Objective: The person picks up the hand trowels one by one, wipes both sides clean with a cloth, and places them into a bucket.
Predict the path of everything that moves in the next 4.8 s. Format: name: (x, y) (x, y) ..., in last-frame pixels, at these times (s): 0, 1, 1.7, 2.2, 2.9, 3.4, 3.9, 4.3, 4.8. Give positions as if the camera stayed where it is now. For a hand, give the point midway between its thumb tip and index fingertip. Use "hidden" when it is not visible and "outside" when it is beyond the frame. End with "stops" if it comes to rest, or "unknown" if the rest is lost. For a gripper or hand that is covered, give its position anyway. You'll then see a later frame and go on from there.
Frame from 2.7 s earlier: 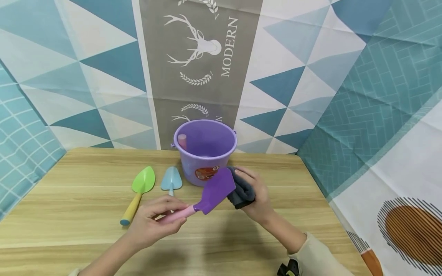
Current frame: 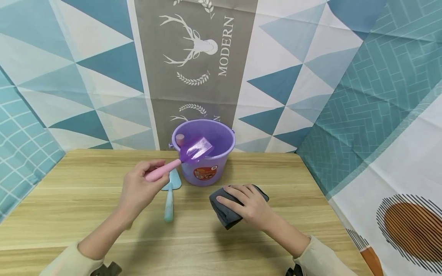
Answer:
purple trowel with pink handle: (184, 159) (186, 150) stops
left hand: (160, 170) (168, 150) (172, 144) (174, 139) stops

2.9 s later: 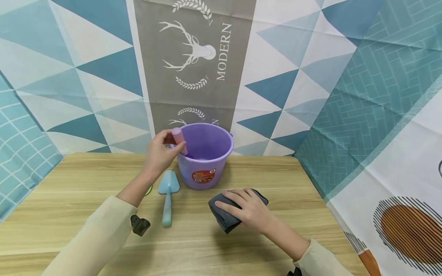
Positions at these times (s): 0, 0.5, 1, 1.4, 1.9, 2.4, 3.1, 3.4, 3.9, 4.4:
left hand: (176, 139) (177, 138) (176, 140) (176, 140) (176, 141) (175, 142) (175, 143) (175, 144) (174, 144) (158, 150)

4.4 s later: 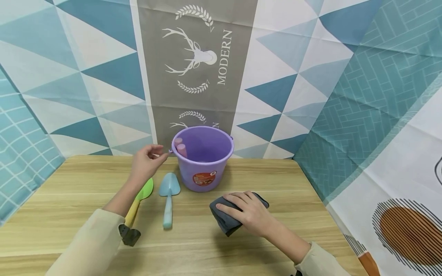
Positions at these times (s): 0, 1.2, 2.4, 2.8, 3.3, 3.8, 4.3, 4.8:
left hand: (160, 152) (132, 191) (129, 209) (130, 208) (127, 206) (126, 205) (124, 205) (121, 206)

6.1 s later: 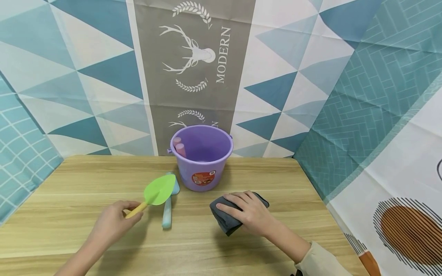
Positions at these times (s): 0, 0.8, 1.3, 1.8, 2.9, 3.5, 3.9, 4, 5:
green trowel with yellow handle: (146, 203) (162, 209) (170, 211) (179, 214) (193, 214) (191, 210) stops
dark gray folded cloth: (235, 211) (235, 211) (232, 208) (228, 204) (222, 203) (235, 201) (238, 199) (235, 200) (241, 196)
left hand: (135, 212) (149, 218) (157, 221) (165, 222) (180, 222) (176, 218) stops
right hand: (218, 215) (219, 209) (217, 208) (212, 204) (200, 207) (212, 199) (214, 193) (211, 195) (216, 192)

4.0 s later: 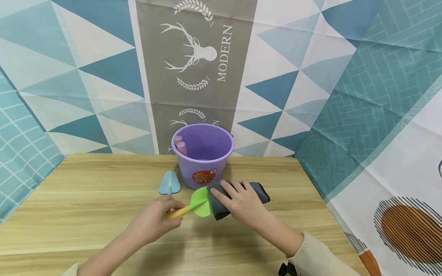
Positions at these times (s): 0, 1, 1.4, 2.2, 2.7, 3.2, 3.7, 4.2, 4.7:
green trowel with yellow handle: (192, 207) (192, 205) (193, 204) (193, 204) (191, 201) (198, 200) (196, 201) (194, 201) (198, 203)
dark gray folded cloth: (236, 199) (242, 195) (235, 200) (232, 202) (239, 200) (227, 207) (239, 200) (239, 198) (230, 203)
left hand: (178, 216) (177, 215) (178, 213) (178, 213) (177, 212) (185, 210) stops
right hand: (212, 193) (218, 191) (211, 194) (209, 200) (216, 195) (204, 211) (216, 202) (214, 195) (206, 201)

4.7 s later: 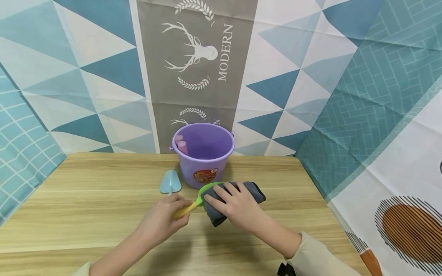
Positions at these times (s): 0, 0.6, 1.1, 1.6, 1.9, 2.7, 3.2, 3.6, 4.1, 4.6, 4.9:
green trowel with yellow handle: (199, 202) (194, 204) (193, 204) (197, 204) (194, 204) (191, 194) (195, 194) (197, 190) (200, 193) (201, 191) (199, 188)
dark gray folded cloth: (231, 202) (245, 194) (242, 194) (233, 196) (241, 194) (240, 183) (236, 188) (224, 199) (236, 183) (233, 186) (224, 195)
left hand: (185, 212) (181, 214) (180, 214) (184, 214) (181, 214) (177, 208) (184, 207) (185, 202) (187, 205) (189, 204) (187, 201)
right hand: (207, 200) (224, 191) (222, 191) (209, 192) (219, 190) (233, 178) (225, 178) (216, 192) (229, 176) (224, 178) (218, 187)

